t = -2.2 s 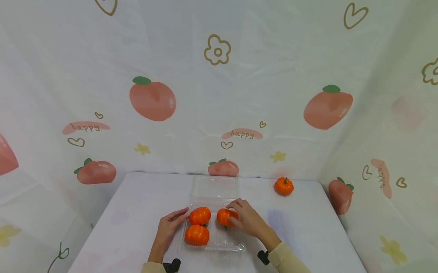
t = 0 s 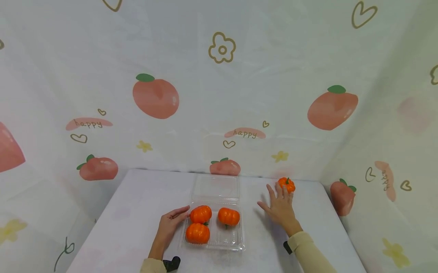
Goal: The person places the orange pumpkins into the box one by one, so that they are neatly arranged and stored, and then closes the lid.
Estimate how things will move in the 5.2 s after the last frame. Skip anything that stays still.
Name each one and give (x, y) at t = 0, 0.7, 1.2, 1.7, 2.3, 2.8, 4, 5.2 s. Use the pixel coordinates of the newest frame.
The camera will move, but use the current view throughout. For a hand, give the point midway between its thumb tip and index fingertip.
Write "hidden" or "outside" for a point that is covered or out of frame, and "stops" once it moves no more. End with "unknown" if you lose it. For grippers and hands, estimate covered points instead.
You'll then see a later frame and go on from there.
small orange pumpkin: (286, 185) (286, 185) (285, 186) (284, 185) (284, 186) (283, 188) (275, 190) (264, 192)
right hand: (262, 196) (279, 194) (283, 189) (284, 187) (286, 187) (285, 190) (274, 190) (263, 190)

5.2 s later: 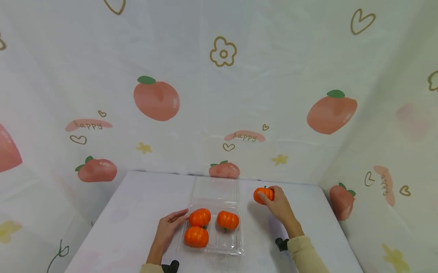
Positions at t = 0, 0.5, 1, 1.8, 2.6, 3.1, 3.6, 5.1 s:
small orange pumpkin: (264, 196) (259, 199) (252, 201) (244, 208) (232, 220) (227, 228) (224, 235) (223, 239)
right hand: (263, 193) (256, 194) (248, 201) (243, 207) (230, 218) (225, 228) (222, 235) (226, 233)

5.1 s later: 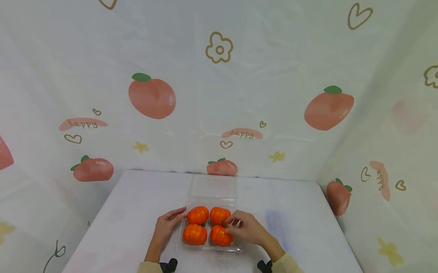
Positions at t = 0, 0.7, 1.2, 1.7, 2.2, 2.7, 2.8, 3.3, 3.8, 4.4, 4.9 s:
right hand: (224, 230) (235, 206) (236, 194) (235, 193) (235, 193) (235, 192) (235, 192) (236, 190) stops

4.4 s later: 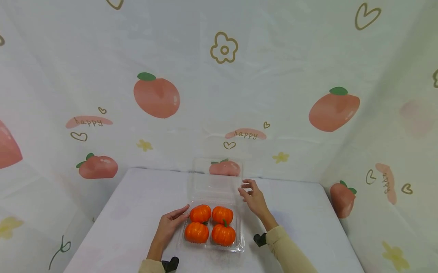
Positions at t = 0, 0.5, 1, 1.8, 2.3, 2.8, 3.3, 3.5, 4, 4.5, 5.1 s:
small orange pumpkin: (223, 235) (223, 235) (223, 235) (223, 235) (223, 235) (223, 235) (224, 230) (223, 228) (224, 224) (224, 216) (227, 214)
small orange pumpkin: (222, 215) (222, 215) (222, 215) (222, 215) (222, 215) (222, 215) (222, 211) (222, 209) (222, 206) (222, 200) (225, 198)
clear plastic clamshell box: (214, 215) (214, 215) (214, 216) (213, 219) (213, 221) (214, 222) (214, 220) (214, 218) (213, 214) (213, 207) (216, 205)
right hand: (239, 186) (240, 189) (240, 194) (240, 210) (239, 216) (241, 219) (240, 218) (241, 216) (241, 220) (238, 231) (239, 227)

